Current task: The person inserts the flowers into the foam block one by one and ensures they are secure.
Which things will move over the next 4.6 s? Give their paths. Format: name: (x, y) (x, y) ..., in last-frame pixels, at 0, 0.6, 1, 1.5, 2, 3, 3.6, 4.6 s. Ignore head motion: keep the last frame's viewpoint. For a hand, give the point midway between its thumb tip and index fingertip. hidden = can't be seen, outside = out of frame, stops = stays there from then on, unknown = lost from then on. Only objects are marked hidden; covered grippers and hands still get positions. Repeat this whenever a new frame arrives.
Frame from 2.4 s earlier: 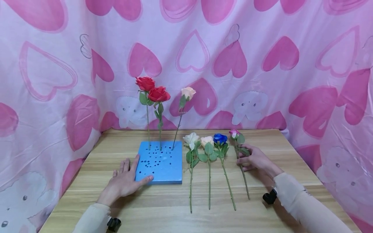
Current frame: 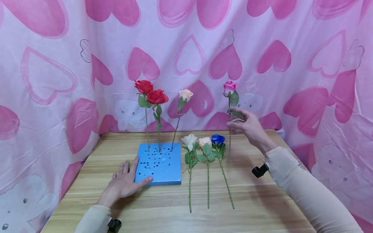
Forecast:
pink rose: (230, 115) (222, 116) (207, 115) (192, 115) (176, 118) (156, 122) (150, 123) (146, 124)
right hand: (230, 117) (221, 118) (207, 118) (192, 118) (175, 122) (153, 125) (147, 124) (143, 126)

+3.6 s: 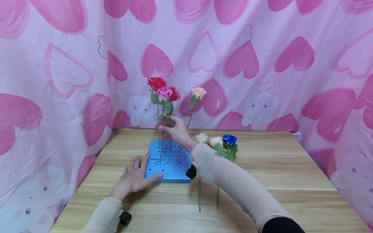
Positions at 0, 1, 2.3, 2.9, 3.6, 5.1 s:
pink rose: (163, 121) (158, 121) (151, 122) stops
right hand: (159, 122) (155, 123) (163, 124) (183, 122) (215, 119) (234, 147)

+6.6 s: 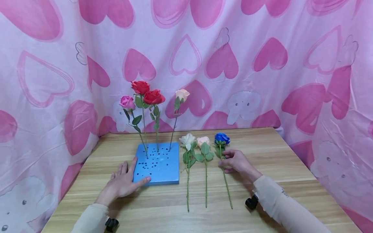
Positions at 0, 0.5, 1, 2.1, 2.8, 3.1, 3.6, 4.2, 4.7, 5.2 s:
blue rose: (223, 168) (223, 166) (223, 160) (221, 132) (206, 123) (197, 120) (179, 118) (163, 119) (155, 120) (155, 121)
right hand: (221, 160) (222, 159) (223, 151) (222, 133) (205, 129) (197, 125) (179, 123) (163, 124) (156, 124) (154, 126)

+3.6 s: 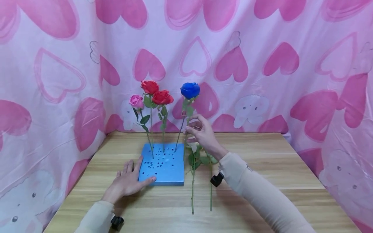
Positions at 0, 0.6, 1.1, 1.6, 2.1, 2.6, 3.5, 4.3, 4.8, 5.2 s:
blue rose: (187, 119) (172, 119) (164, 120) stops
right hand: (187, 124) (171, 124) (164, 124) (162, 126) (162, 132) (163, 135) (168, 129) (182, 123) (196, 121) (206, 123)

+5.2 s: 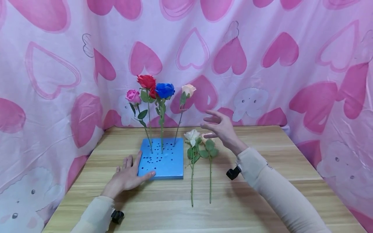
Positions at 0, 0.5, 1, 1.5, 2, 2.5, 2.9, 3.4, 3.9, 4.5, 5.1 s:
large peach rose: (210, 165) (210, 165) (210, 165) (210, 165) (211, 165) (215, 166) (217, 167) (217, 165) (216, 162) (218, 161) (221, 150)
right hand: (204, 117) (213, 129) (214, 142) (210, 150) (211, 152) (218, 155) (218, 158) (217, 159) (217, 159) (219, 159) (221, 148)

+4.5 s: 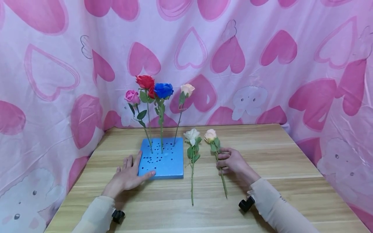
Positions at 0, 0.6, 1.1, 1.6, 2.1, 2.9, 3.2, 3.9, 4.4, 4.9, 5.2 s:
large peach rose: (218, 161) (221, 149) (222, 132) (207, 115) (187, 113) (176, 118) (174, 119) (173, 120) (174, 119) (179, 120) (178, 119)
right hand: (219, 158) (220, 147) (221, 133) (205, 122) (186, 120) (174, 123) (172, 125) (171, 130) (172, 133) (173, 133) (178, 131)

